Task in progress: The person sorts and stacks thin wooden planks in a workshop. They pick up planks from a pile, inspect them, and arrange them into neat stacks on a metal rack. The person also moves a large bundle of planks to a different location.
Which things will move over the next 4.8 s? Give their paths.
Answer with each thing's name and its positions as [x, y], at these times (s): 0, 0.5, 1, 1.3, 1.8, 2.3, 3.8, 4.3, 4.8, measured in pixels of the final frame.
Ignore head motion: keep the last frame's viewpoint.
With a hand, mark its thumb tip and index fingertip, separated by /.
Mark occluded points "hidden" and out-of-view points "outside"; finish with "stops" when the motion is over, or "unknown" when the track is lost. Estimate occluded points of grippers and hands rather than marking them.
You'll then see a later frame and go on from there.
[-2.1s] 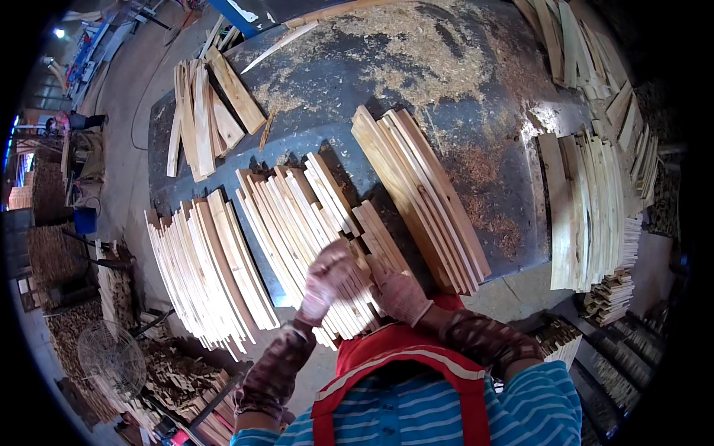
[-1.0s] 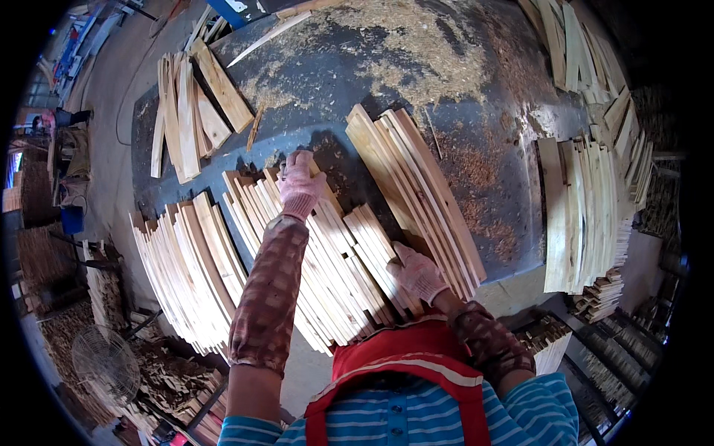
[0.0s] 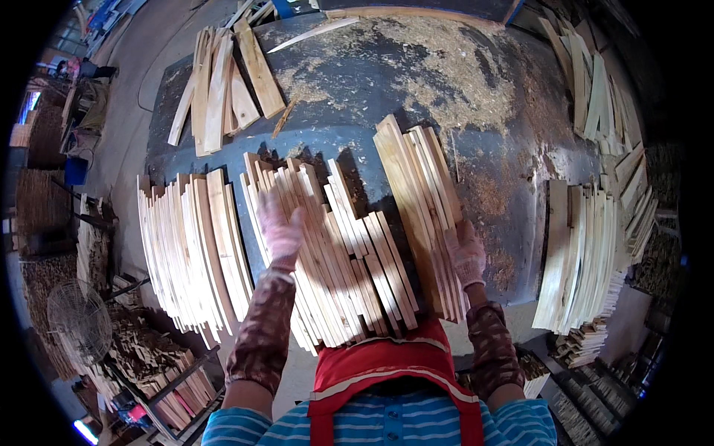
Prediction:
bundle of thin wooden planks: [329, 254] [344, 250] [348, 248] [338, 246] [231, 297] [170, 389] outside outside outside
left hand: [300, 211]/[274, 188] [270, 268]/[280, 276] [262, 259]/[282, 251] [262, 267]/[284, 258] [206, 348]/[215, 328] [196, 428]/[188, 415] outside outside outside
right hand: [455, 231]/[463, 222] [418, 245]/[424, 227] [426, 238]/[420, 226] [429, 234]/[419, 224] [257, 280]/[255, 260] [151, 369]/[152, 352] outside outside outside

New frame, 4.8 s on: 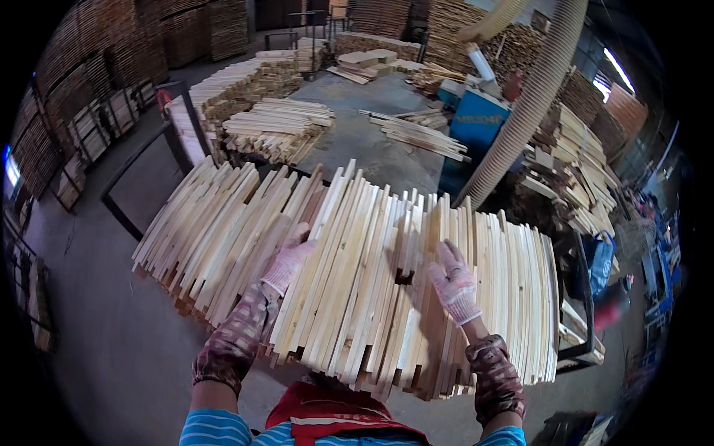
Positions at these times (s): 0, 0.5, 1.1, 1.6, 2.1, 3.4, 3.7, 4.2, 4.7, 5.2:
single pale wooden plank: hidden hidden [324, 278] [421, 237] [473, 322] outside outside hidden hidden hidden
left hand: [304, 246]/[300, 229] [319, 259]/[307, 230] [321, 259]/[318, 235] [323, 265]/[321, 239] [329, 262]/[319, 217] outside outside outside unknown
right hand: [426, 266]/[436, 243] [349, 188]/[354, 183] [342, 219]/[357, 197] [497, 193]/[482, 154] [537, 287]/[517, 242] outside outside unknown

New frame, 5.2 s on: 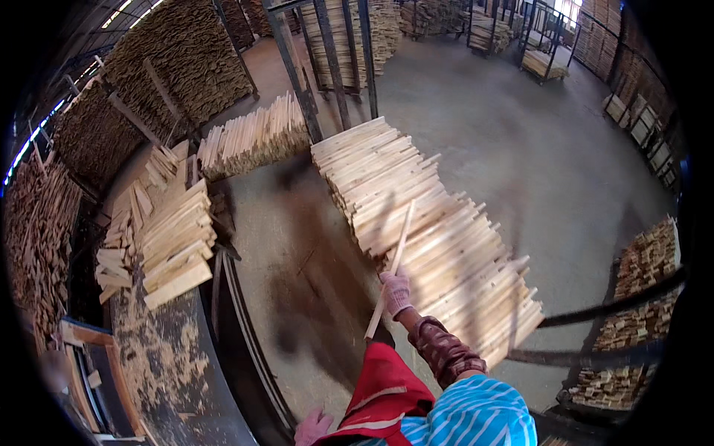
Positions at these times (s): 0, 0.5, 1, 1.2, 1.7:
single pale wooden plank: [393, 270] [429, 233] hidden hidden hidden
left hand: [328, 422]/[327, 412] [315, 397]/[311, 386] [315, 390]/[312, 392] [319, 397]/[317, 398] outside
right hand: [386, 273]/[387, 268] [427, 237]/[428, 237] [432, 243]/[439, 238] [412, 254]/[416, 250] [308, 402]/[309, 398]

